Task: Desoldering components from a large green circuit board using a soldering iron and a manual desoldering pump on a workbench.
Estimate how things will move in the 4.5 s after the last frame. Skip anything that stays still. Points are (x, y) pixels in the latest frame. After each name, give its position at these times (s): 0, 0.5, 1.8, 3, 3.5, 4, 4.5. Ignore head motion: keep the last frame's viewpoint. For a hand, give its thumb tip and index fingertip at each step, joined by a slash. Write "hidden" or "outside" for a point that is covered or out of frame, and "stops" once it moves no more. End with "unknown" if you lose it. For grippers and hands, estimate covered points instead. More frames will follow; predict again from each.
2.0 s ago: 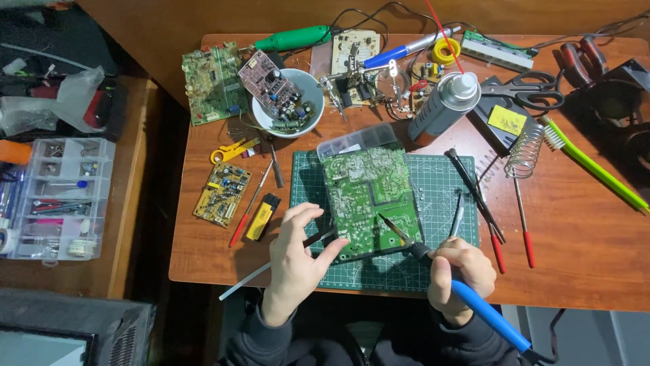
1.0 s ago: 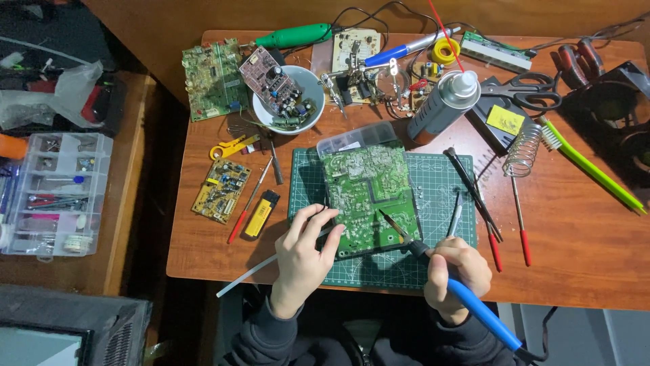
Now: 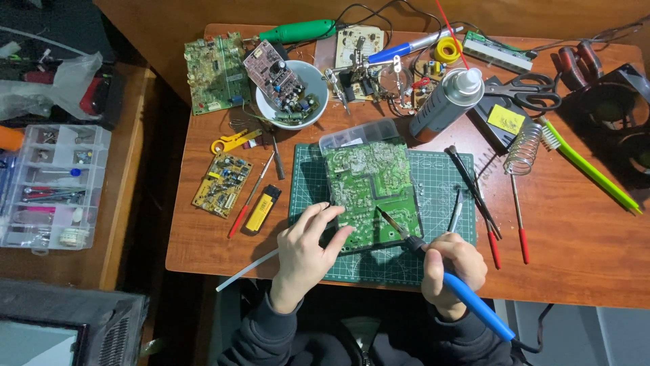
blue-handled soldering iron: (449, 279) (463, 286) stops
left hand: (351, 227)/(340, 212) (362, 244)/(350, 215) (362, 245)/(352, 220) stops
right hand: (431, 249)/(428, 256) (453, 260)/(446, 260) (447, 264)/(441, 264) stops

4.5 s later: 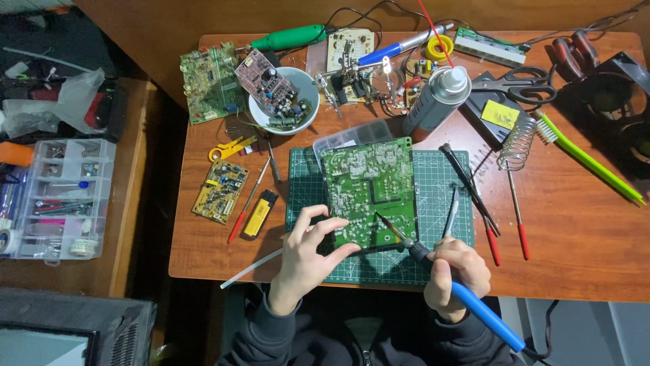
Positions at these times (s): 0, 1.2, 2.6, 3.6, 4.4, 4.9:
right hand: (440, 260)/(432, 260) (447, 264)/(440, 263) (443, 267)/(435, 266) (453, 267)/(444, 260) (453, 263)/(442, 256) (461, 265)/(448, 260)

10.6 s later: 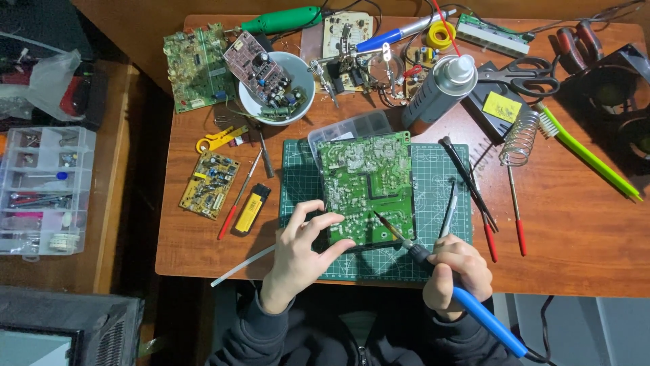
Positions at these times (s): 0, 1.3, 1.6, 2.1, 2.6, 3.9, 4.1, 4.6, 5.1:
blue-handled soldering iron: (454, 288) (463, 292) (463, 291) (461, 293) (464, 293) stops
right hand: (442, 264)/(435, 261) (452, 268)/(442, 269) (453, 266)/(443, 269) (449, 266)/(439, 268) (453, 271)/(443, 271) stops

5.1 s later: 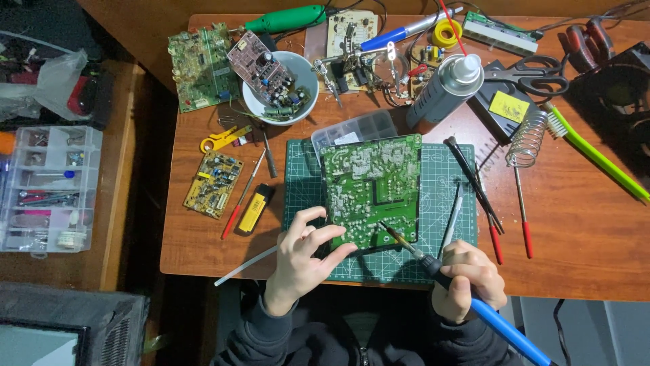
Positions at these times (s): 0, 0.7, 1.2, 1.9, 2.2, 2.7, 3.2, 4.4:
left hand: (352, 245)/(340, 231) (351, 246)/(341, 230) (350, 246)/(342, 230) (352, 245)/(340, 231) (351, 244)/(341, 230) (353, 246)/(341, 230) (353, 247)/(340, 231) (349, 242)/(334, 211)

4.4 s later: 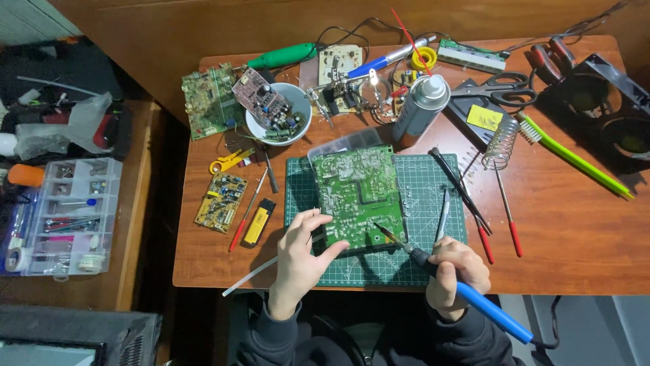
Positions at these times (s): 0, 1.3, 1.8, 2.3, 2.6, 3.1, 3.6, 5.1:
large green circuit board: (360, 199) (362, 200) (352, 195) stops
blue-handled soldering iron: (455, 286) (453, 292) (453, 286) (446, 285) (441, 284) (449, 285) stops
right hand: (444, 262)/(432, 262) (446, 277)/(430, 269) (437, 268)/(426, 258) (430, 264)/(420, 261) (425, 261)/(417, 262) (433, 262)/(425, 263) (429, 256)/(421, 258) (437, 263)/(426, 261)

